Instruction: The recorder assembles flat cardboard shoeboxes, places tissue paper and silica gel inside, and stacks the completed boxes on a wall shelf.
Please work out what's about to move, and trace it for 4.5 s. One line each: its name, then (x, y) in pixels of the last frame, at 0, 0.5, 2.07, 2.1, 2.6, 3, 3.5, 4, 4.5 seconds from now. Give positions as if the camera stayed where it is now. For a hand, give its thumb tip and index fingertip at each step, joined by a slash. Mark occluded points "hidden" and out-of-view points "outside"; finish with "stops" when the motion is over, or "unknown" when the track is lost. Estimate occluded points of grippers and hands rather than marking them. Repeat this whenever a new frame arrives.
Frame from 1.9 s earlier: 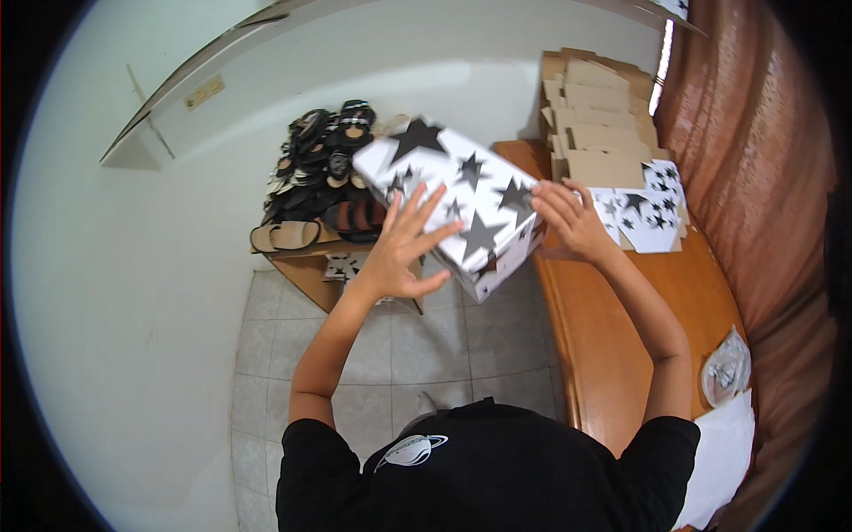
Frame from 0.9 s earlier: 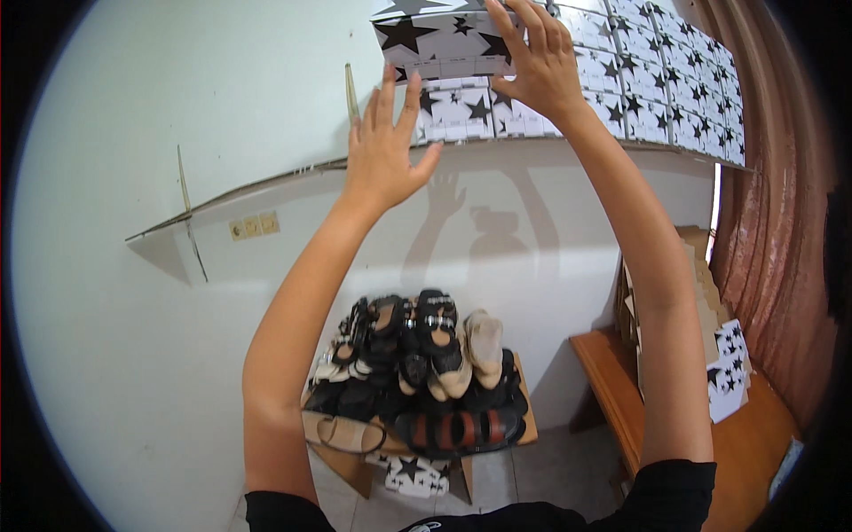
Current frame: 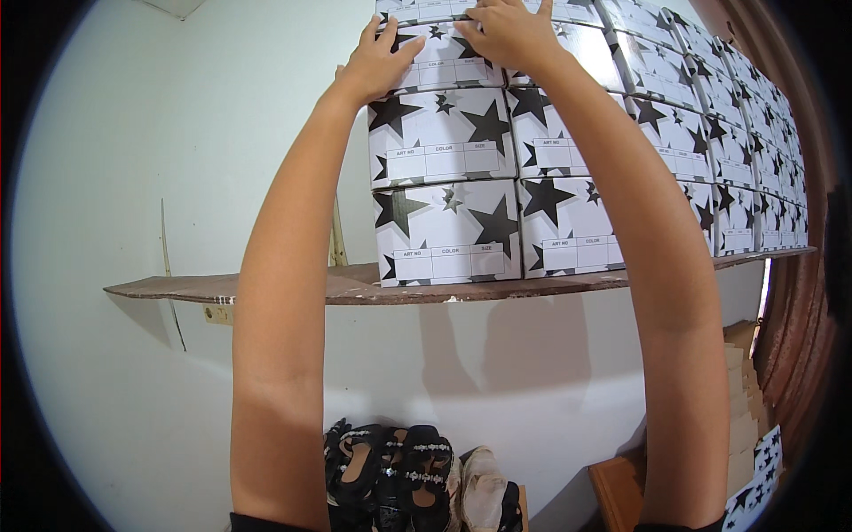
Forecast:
assembled star-patterned shoebox: (433, 9) (440, 56) hidden hidden hidden hidden hidden hidden hidden
foldable star-patterned cardboard shoebox: (759, 479) (759, 479) (759, 479) (759, 479) (759, 479) (730, 509) hidden hidden hidden
left hand: (416, 57)/(395, 23) (436, 79)/(408, 44) unknown
right hand: (465, 28)/(478, 27) (466, 68)/(479, 36) unknown

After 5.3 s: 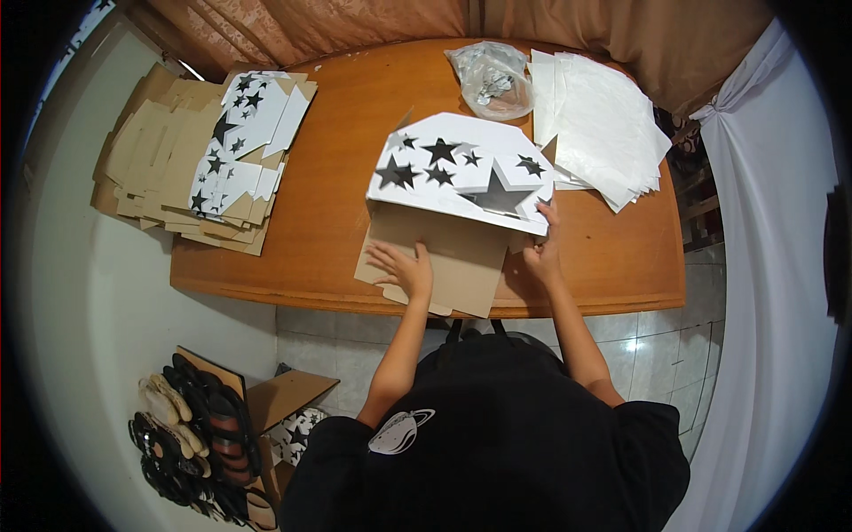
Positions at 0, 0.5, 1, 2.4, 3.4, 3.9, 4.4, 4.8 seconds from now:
foldable star-patterned cardboard shoebox: (455, 206) (482, 213) (478, 211) (474, 217) (475, 214) (476, 226) stops
left hand: (420, 240)/(374, 238) (422, 230)/(405, 209) (401, 222)/(395, 210) (414, 281)/(384, 266) (393, 256)/(386, 254) (429, 274)/(405, 262) (434, 277)/(399, 260) (439, 277)/(405, 250)
right hand: (528, 236)/(536, 206) (546, 219)/(566, 198) (553, 230)/(554, 199) (547, 263)/(560, 234) (544, 240)/(554, 225) (544, 265)/(546, 229) (543, 266)/(549, 229) (542, 266)/(563, 220)

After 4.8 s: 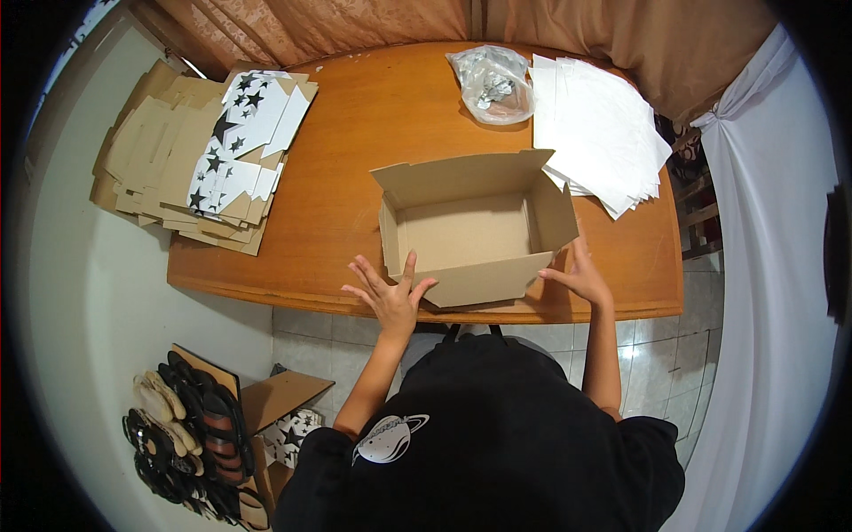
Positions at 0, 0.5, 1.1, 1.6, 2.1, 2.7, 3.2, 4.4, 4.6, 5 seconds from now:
left hand: (434, 282)/(399, 255) (436, 279)/(349, 256) (438, 284)/(416, 249) (434, 271)/(431, 242) (496, 282)/(478, 215) (454, 291)/(441, 237) (416, 254)/(396, 233) (478, 252)/(469, 212) (427, 226)/(414, 185) (491, 260)/(469, 190)
right hand: (538, 272)/(559, 225) (516, 175)/(528, 137) (527, 232)/(522, 213) (580, 239)/(618, 221) (513, 268)/(529, 232) (534, 287)/(543, 247) (537, 244)/(539, 233) (502, 253)/(504, 227) (450, 244)/(449, 211) (555, 195)/(572, 174)

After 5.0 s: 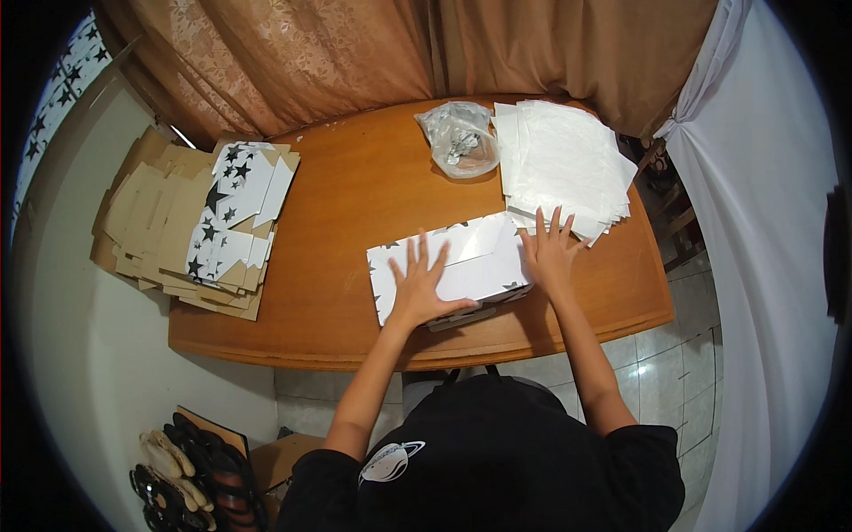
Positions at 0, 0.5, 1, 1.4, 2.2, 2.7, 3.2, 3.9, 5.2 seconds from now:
foldable star-patterned cardboard shoebox: (450, 269) (450, 270) (474, 185) (455, 241) (454, 258) (452, 258) (452, 260) (448, 273) (448, 273)
white tissue paper sheet: (567, 165) (567, 165) (567, 165) (567, 165) (567, 165) (567, 165) (567, 165) (567, 165) (548, 205)
left hand: (473, 307)/(444, 245) (502, 296)/(521, 255) (490, 230)/(436, 177) (366, 273)/(365, 236) (415, 300)/(403, 258) (429, 274)/(408, 254) (454, 317)/(437, 306) (499, 246)/(498, 230) (492, 130)/(477, 138)
right hand: (525, 236)/(539, 212) (528, 314)/(543, 285) (486, 274)/(539, 205) (485, 306)/(468, 284) (479, 331)/(474, 313) (480, 322)/(475, 302) (471, 319)/(475, 284) (524, 264)/(518, 252) (553, 267)/(548, 258)

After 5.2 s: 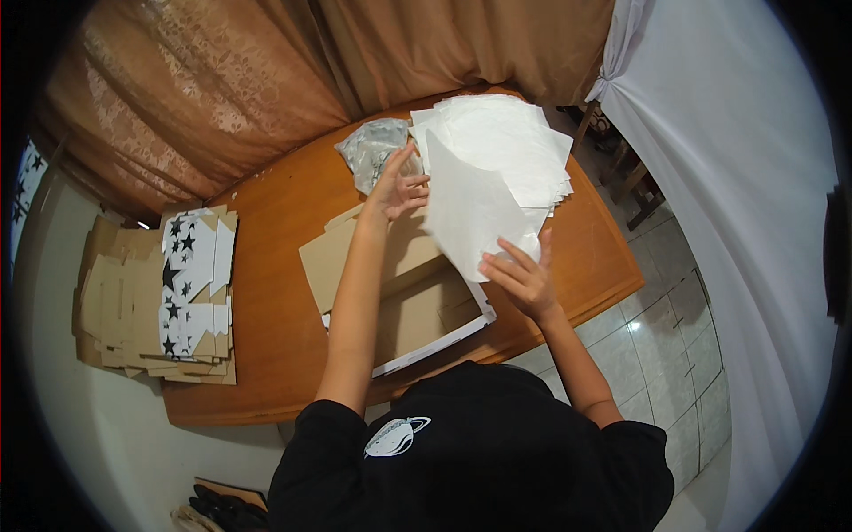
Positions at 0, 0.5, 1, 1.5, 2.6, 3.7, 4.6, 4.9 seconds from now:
white tissue paper sheet: (477, 210) (434, 258) (404, 263) (376, 266) (391, 276) (403, 285) (394, 284) (395, 285)
left hand: (406, 146)/(400, 154) (379, 266)/(376, 248) (361, 295)/(356, 279) (355, 279)/(332, 255) (408, 338)/(410, 302) (404, 370)/(410, 318) (376, 314)/(373, 282) (381, 250)/(381, 229)
right hand: (496, 272)/(488, 264) (455, 344)/(443, 344) (457, 337)/(444, 335) (421, 269)/(412, 250) (442, 304)/(426, 270) (460, 311)/(448, 287) (432, 279)/(422, 251) (421, 228)/(412, 213)

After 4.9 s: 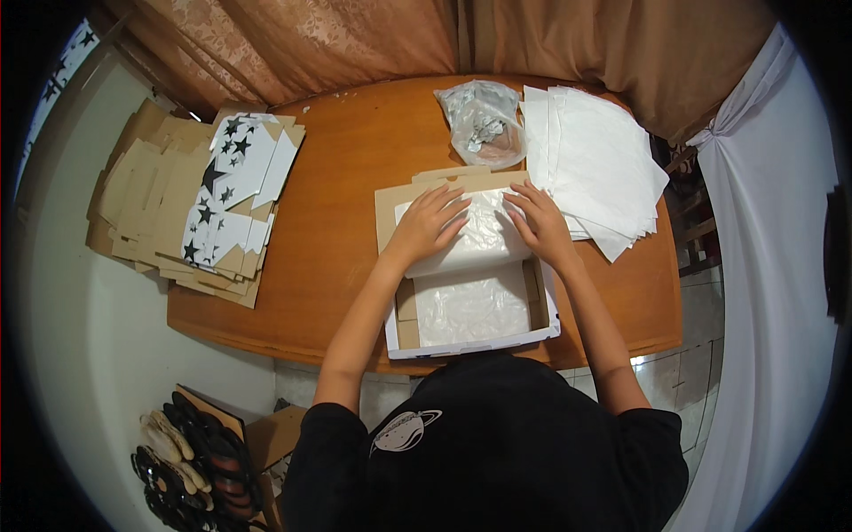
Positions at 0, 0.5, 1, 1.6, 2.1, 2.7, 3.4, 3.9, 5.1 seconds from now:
white tissue paper sheet: (466, 266) (468, 263) (468, 263) (468, 263) (468, 263) (463, 264) (469, 278) (472, 296) (474, 306)
small silica gel packet: hidden hidden (478, 143) (463, 271) (455, 312) (455, 312) (455, 312) hidden hidden
left hand: (463, 225)/(469, 202) (474, 151)/(474, 146) (473, 148)/(472, 139) (410, 215)/(408, 194) (383, 232)/(369, 222) (402, 237)/(375, 215) (403, 259)/(403, 246) (398, 288)/(412, 288) (430, 308)/(424, 284)
right hand: (512, 216)/(507, 197) (491, 154)/(485, 145) (483, 144)/(482, 140) (493, 275)/(481, 267) (536, 224)/(535, 213) (520, 235)/(527, 208) (534, 244)/(531, 240) (545, 270)/(535, 270) (527, 300)/(518, 286)

